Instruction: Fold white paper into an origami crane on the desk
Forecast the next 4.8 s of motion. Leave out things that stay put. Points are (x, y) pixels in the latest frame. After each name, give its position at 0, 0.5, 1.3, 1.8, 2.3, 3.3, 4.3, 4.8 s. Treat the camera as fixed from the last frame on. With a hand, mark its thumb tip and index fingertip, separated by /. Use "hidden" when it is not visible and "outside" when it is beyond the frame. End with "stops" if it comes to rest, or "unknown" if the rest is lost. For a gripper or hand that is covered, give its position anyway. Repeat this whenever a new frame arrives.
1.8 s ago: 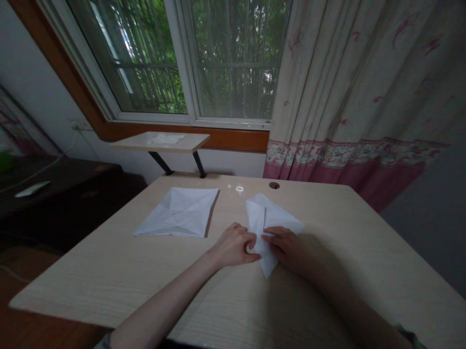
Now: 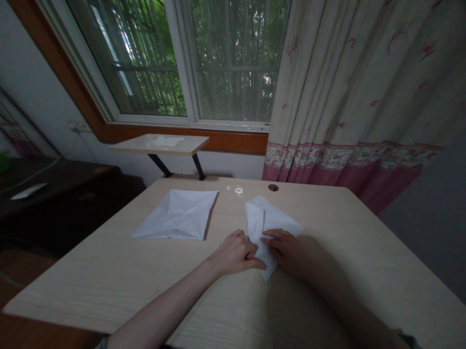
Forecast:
white origami paper: (267, 233) (266, 233) (265, 231) (262, 230) (264, 229) (263, 225) (263, 218) (265, 219)
left hand: (265, 268)/(248, 261) (253, 243)/(259, 242) (253, 244)/(262, 241) (256, 245)/(257, 245) (252, 243)/(260, 235) (262, 263)/(260, 239) (248, 231)/(250, 232) (247, 229)/(248, 230)
right hand: (273, 247)/(260, 242) (277, 246)/(262, 242) (276, 241)/(264, 232) (276, 241)/(264, 232) (278, 239)/(268, 231) (274, 242)/(265, 234) (277, 243)/(268, 238) (281, 225)/(286, 214)

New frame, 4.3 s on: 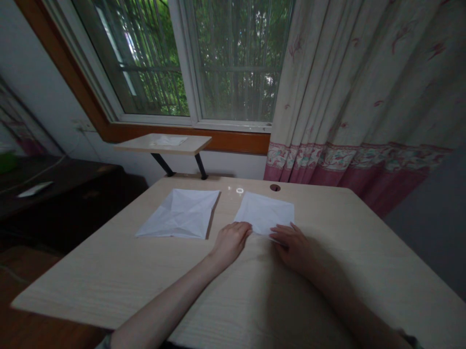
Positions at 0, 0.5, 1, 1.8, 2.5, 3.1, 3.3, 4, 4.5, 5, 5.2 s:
white origami paper: (264, 217) (267, 218) (266, 219) (264, 226) stops
left hand: (250, 230)/(251, 231) (249, 229)/(250, 230) (255, 239)/(259, 231) (259, 255)/(266, 244) (260, 255)/(263, 234) (259, 248)/(268, 240) (260, 250)/(271, 243) (260, 251)/(269, 243) stops
right hand: (279, 243)/(270, 237) (283, 225)/(288, 214) (283, 228)/(288, 218) (277, 233)/(278, 222) (278, 235)/(277, 220) (278, 237)/(275, 220) (279, 237)/(275, 221) (284, 236)/(277, 230) (282, 232)/(280, 235) (286, 235)/(281, 240) (286, 235)/(281, 240)

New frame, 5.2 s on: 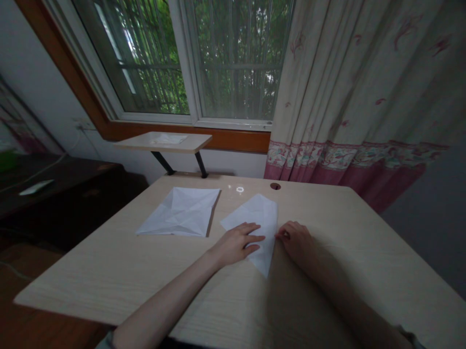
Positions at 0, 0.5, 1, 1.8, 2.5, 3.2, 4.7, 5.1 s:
right hand: (286, 234)/(281, 238) (282, 236)/(279, 241) (279, 243)/(278, 246) (276, 254)/(275, 256) (274, 266)/(276, 265) (274, 271)/(278, 271) (282, 232)/(280, 242) (279, 231)/(277, 239)

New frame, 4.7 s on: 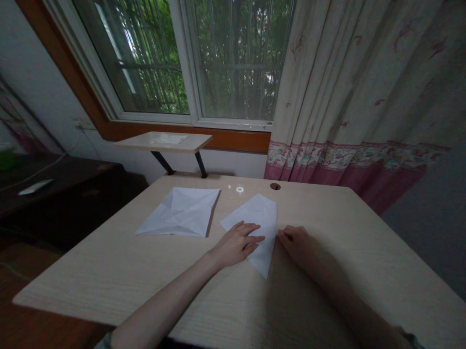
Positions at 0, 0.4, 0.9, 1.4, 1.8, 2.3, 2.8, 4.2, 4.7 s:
left hand: (256, 246)/(265, 241) (257, 246)/(265, 241) (257, 245)/(263, 246) (254, 248)/(264, 248) (265, 262)/(264, 242) (255, 232)/(250, 237) (250, 226)/(250, 211) (249, 236)/(264, 233) (249, 235)/(260, 229)
right hand: (281, 232)/(280, 243) (279, 232)/(277, 239) (281, 237)/(270, 231) (278, 237)/(273, 237) (281, 232)/(277, 236) (279, 230)/(276, 234) (274, 233)/(275, 238) (277, 237)/(271, 229) (277, 237)/(274, 237)

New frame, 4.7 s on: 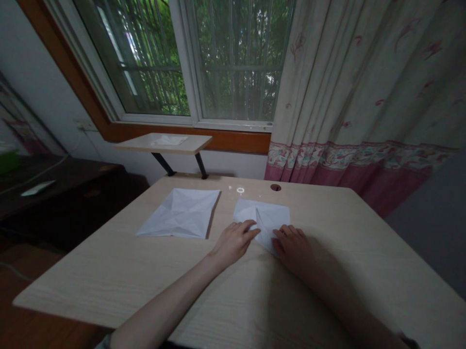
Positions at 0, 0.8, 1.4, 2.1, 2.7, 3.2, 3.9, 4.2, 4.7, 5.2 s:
white origami paper: (266, 226) (270, 230) (274, 233) stops
left hand: (249, 236)/(260, 231) (247, 243)/(264, 240) (248, 247)/(265, 246) (252, 246)/(262, 246) (254, 242)/(254, 240) (255, 240)/(252, 241) (256, 243)/(251, 243) (256, 245)/(253, 240) (259, 253)/(253, 244) (262, 261)/(248, 259)
right hand: (277, 239)/(274, 238) (277, 242)/(270, 235) (276, 236)/(277, 242) (277, 239)/(270, 229) (277, 244)/(270, 237) (276, 242)/(269, 234) stops

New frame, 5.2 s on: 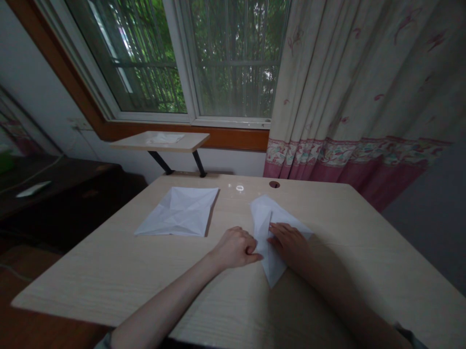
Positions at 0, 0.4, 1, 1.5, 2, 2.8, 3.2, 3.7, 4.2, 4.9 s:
left hand: (261, 257)/(247, 256) (262, 268)/(248, 261) (266, 283)/(250, 272) (267, 291)/(251, 272) (261, 249)/(261, 248) (256, 246)/(263, 246) (256, 246)/(263, 246) (259, 249)/(268, 245) (263, 254)/(263, 256) unknown

